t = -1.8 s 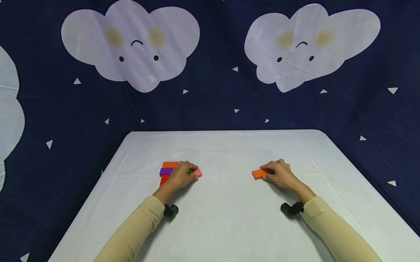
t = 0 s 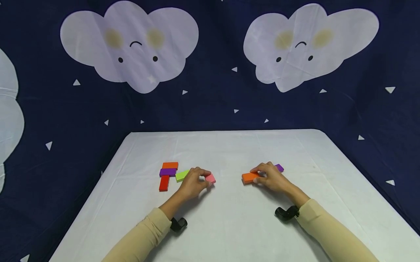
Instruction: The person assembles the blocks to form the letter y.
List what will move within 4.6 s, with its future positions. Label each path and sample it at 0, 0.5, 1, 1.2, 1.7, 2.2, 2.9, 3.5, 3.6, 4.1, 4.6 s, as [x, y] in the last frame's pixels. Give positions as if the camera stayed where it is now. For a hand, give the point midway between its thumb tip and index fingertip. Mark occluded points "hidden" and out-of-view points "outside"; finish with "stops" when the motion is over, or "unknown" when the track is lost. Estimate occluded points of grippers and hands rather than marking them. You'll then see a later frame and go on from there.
small pink block: [210, 179] [216, 184] [220, 184] [221, 184] stops
orange rectangular block: [250, 178] [246, 180] [243, 181] [241, 180] [238, 179] stops
left hand: [211, 180] [216, 184] [222, 185] stops
right hand: [254, 177] [249, 180] [245, 180] [243, 180] [240, 178] [238, 178] stops

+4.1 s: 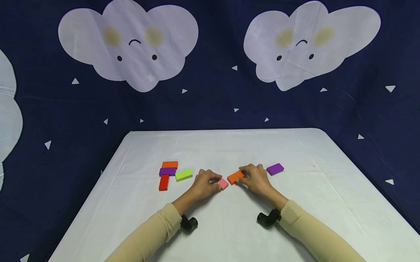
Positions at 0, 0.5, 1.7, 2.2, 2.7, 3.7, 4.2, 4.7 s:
left hand: [222, 183] [222, 183] [226, 184] [226, 183] [224, 179] [230, 176] stops
right hand: [239, 174] [237, 174] [234, 173] [233, 172] [239, 169] [257, 167] [265, 164] [272, 163]

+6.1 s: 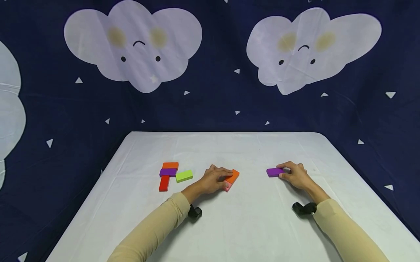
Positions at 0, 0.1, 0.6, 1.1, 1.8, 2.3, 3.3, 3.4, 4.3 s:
purple rectangular block: [275, 172] [274, 172] [264, 166] [257, 164] [250, 165] [246, 167] stops
right hand: [280, 171] [279, 170] [269, 165] [261, 163] [253, 163] [250, 165] stops

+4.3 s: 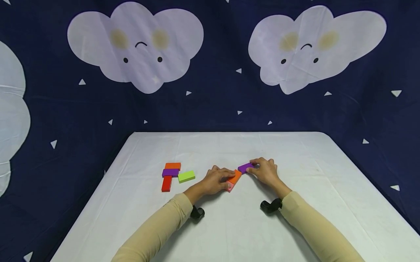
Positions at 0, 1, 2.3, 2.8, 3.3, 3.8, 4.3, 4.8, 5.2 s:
left hand: [234, 181] [234, 181] [229, 177] [217, 175] [203, 172] [186, 168] [183, 172] [185, 176] [186, 176]
right hand: [250, 165] [246, 164] [245, 164] [240, 169] [236, 173] stops

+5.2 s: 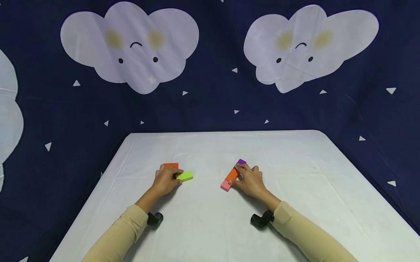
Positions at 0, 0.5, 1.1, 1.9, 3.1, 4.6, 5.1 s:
lime green block: [184, 176] [188, 173] [198, 172] [210, 179] [213, 180] [215, 178] [216, 177]
left hand: [183, 177] [186, 173] [196, 171] [208, 178] [210, 177] [212, 174] [214, 173]

